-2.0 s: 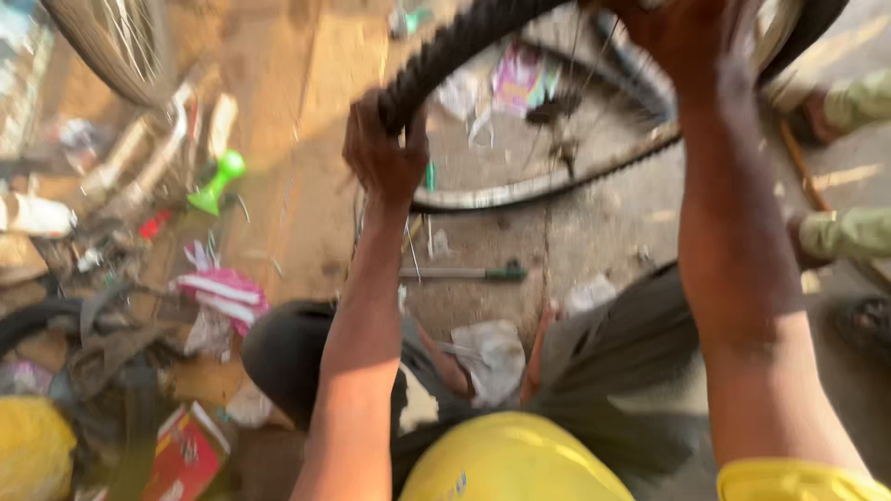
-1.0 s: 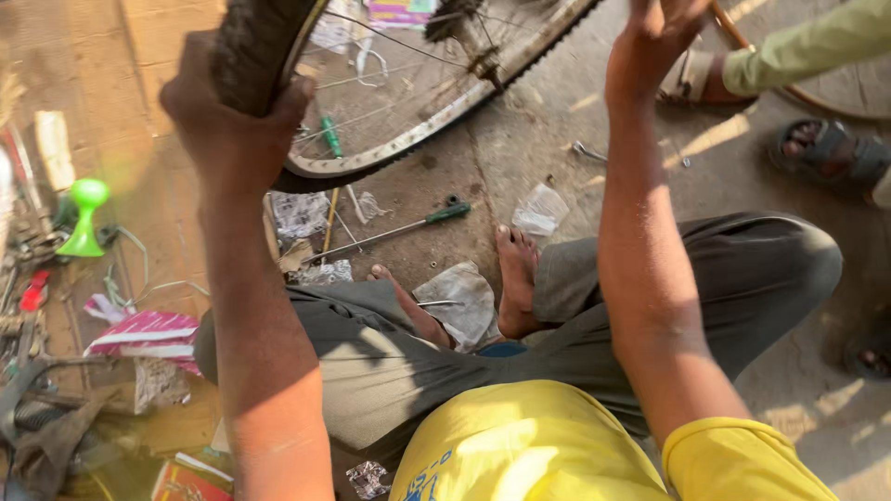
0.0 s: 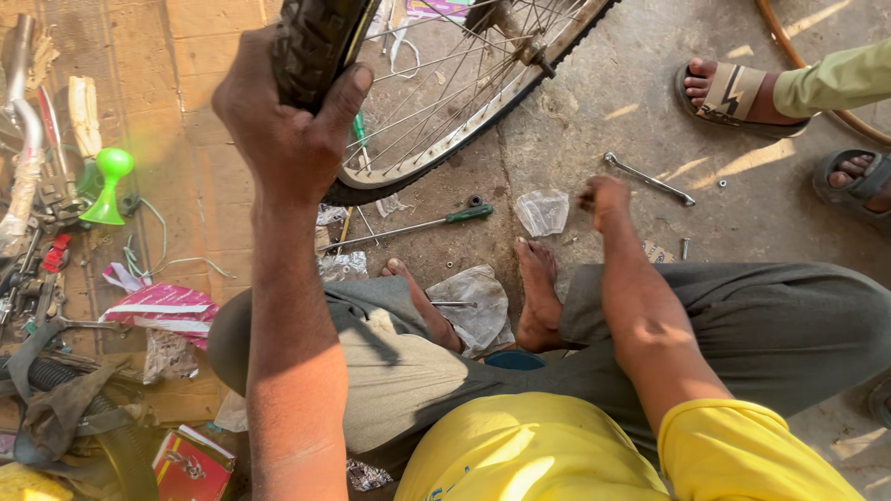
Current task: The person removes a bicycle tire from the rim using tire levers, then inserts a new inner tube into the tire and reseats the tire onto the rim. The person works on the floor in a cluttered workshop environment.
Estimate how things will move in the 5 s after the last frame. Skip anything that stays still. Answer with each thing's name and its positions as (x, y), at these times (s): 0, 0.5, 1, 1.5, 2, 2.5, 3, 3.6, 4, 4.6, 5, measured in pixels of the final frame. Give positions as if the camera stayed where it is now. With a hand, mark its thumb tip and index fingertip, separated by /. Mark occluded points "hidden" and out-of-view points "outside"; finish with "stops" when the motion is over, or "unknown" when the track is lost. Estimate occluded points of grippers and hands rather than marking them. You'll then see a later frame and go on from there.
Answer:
bicycle wheel with knobby black tire: (432, 63) (447, 41) (466, 45) (466, 49) (485, 30) (487, 41) (508, 21) (509, 21) (514, 4) outside outside
left hand: (369, 72)/(318, 48) (368, 101)/(348, 85) (388, 116)/(353, 117) (393, 108)/(364, 84) (401, 99)/(366, 85) (378, 116)/(357, 95) (423, 148)/(391, 109) (423, 157)/(392, 116) (424, 148)/(378, 115) (426, 146)/(399, 125) (448, 164)/(427, 141)
right hand: (587, 181)/(586, 177) (581, 254)/(592, 248) (576, 220)/(583, 213) (560, 236)/(575, 229) (547, 218)/(548, 220) (453, 165)/(457, 163) (425, 117)/(423, 126) (418, 122)/(411, 127) (413, 138)/(398, 148) (402, 149)/(396, 162) (459, 139)/(450, 130)

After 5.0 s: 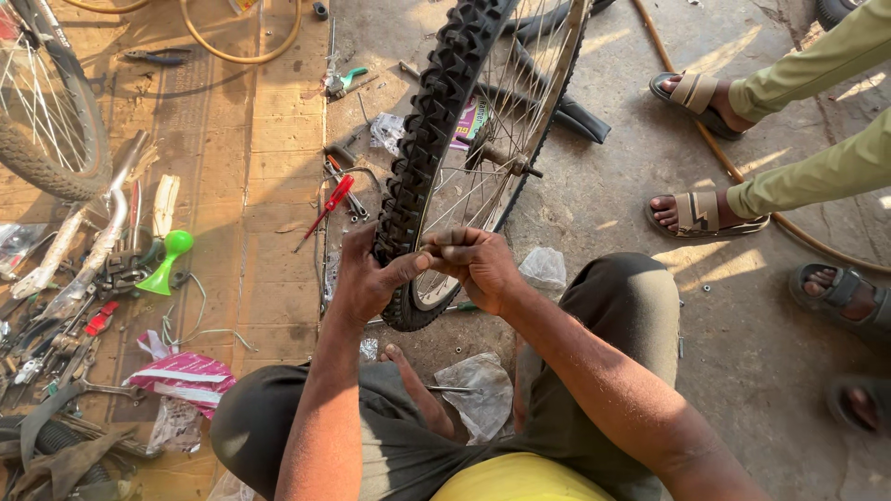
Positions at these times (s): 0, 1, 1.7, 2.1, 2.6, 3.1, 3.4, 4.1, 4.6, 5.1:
bicycle wheel with knobby black tire: (480, 146) (481, 153) (486, 154) (488, 154) (490, 151) (489, 156) (489, 157) (486, 157) (479, 163) (454, 158)
left hand: (428, 260)/(417, 244) (440, 262)/(425, 247) (446, 266)/(430, 244) (447, 269)/(432, 242) (447, 271)/(435, 242) (448, 273)/(434, 248) (446, 270)/(431, 247) (445, 274)/(431, 244) (409, 248)/(387, 212) (346, 227)/(335, 200)
right hand: (446, 245)/(439, 238) (439, 244)/(434, 244) (437, 242)/(439, 260) (440, 250)/(437, 265) (439, 248)/(437, 268) (437, 251)/(429, 267) (435, 252)/(428, 266) (440, 258)/(437, 271) (443, 245)/(433, 244) (411, 231)/(403, 233)

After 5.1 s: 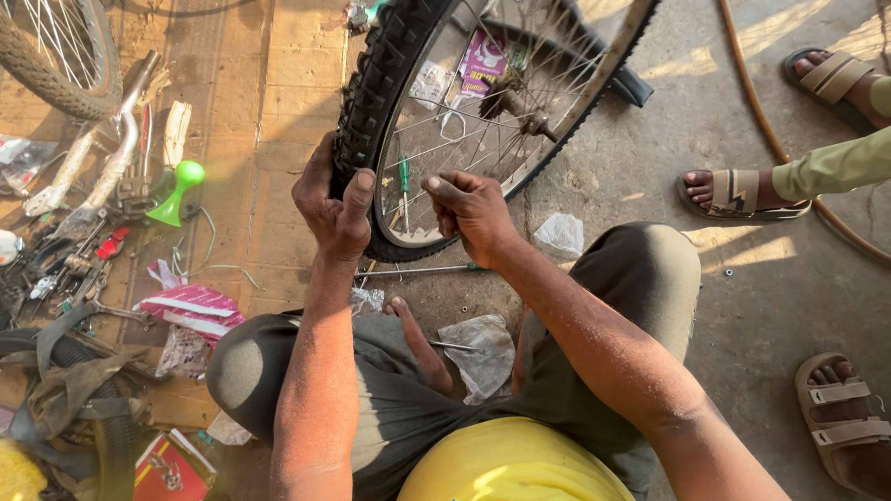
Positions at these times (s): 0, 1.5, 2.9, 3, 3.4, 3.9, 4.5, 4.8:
bicycle wheel with knobby black tire: (494, 104) (558, 102) (548, 95) (546, 95) (542, 90) (549, 86) (537, 100) (580, 106)
left hand: (369, 170)/(358, 140) (446, 178)/(409, 130) (445, 174)/(404, 128) (442, 176)/(402, 129) (441, 177)/(400, 135) (465, 176)/(419, 137) (472, 169)/(424, 136) (543, 195)/(510, 139)
right hand: (434, 183)/(425, 185) (453, 177)/(445, 184) (447, 178)/(438, 201) (448, 180)/(444, 196) (441, 182)/(437, 195) (464, 185)/(452, 204) (481, 184)/(470, 190) (552, 156)/(533, 153)

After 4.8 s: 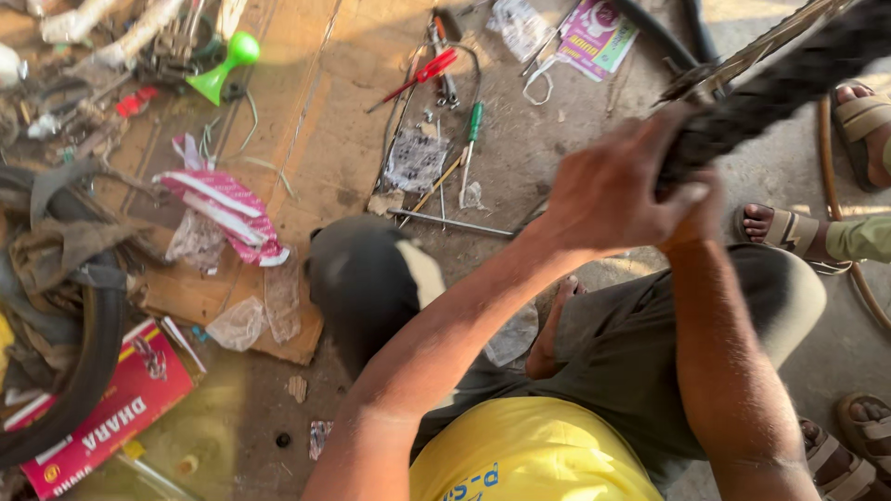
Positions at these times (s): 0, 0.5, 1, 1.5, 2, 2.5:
bicycle wheel with knobby black tire: (766, 97) (689, 142) (704, 81) (690, 129) (702, 139) (663, 141)
left hand: (697, 183)/(687, 110) (790, 171)/(773, 110) (700, 159)/(655, 78) (823, 179)/(771, 102) (742, 213)/(726, 125) (679, 216)/(680, 140)
right hand: (686, 144)/(664, 135) (711, 127)/(676, 110) (677, 126)/(639, 116) (738, 104)/(689, 90) (690, 145)/(709, 149) (634, 179)/(632, 169)

